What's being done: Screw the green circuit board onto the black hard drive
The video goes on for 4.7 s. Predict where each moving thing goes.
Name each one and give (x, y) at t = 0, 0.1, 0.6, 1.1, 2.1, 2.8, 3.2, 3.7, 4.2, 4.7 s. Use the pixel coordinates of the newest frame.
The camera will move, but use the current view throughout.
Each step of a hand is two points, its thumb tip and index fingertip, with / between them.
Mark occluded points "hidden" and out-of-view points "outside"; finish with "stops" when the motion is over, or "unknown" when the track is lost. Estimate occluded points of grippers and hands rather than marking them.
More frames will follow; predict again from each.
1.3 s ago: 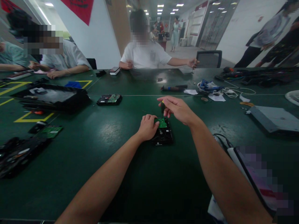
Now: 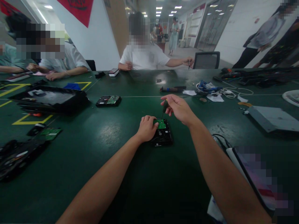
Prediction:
right hand: (166, 96)/(161, 100) (165, 96)/(161, 99) (165, 98)/(163, 103) (164, 100)/(167, 104) (165, 96)/(162, 101) (166, 96)/(162, 101) (163, 99)/(166, 104) (165, 97)/(160, 100) (164, 98)/(163, 103) (163, 101)/(166, 103)

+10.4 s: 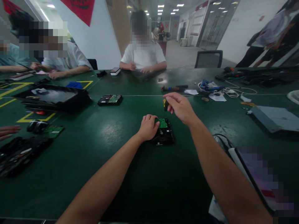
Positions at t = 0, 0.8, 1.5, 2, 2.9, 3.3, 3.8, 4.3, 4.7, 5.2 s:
right hand: (167, 97)/(164, 98) (165, 98)/(163, 99) (165, 98)/(164, 101) (167, 96)/(163, 99) (165, 97)/(163, 102) (167, 97)/(166, 103) (165, 99)/(168, 103) (168, 95)/(163, 99) (166, 98)/(169, 102) (168, 94)/(163, 101)

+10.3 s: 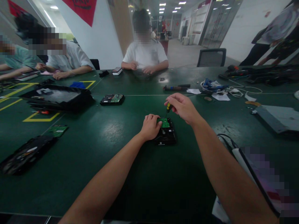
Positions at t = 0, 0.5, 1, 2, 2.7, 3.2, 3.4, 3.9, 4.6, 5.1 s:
right hand: (167, 97)/(167, 101) (166, 97)/(165, 101) (169, 96)/(172, 96) (168, 103)/(168, 95) (169, 101)/(170, 96) (169, 101)/(170, 96) (169, 102)/(168, 95) (170, 101)/(169, 95) stops

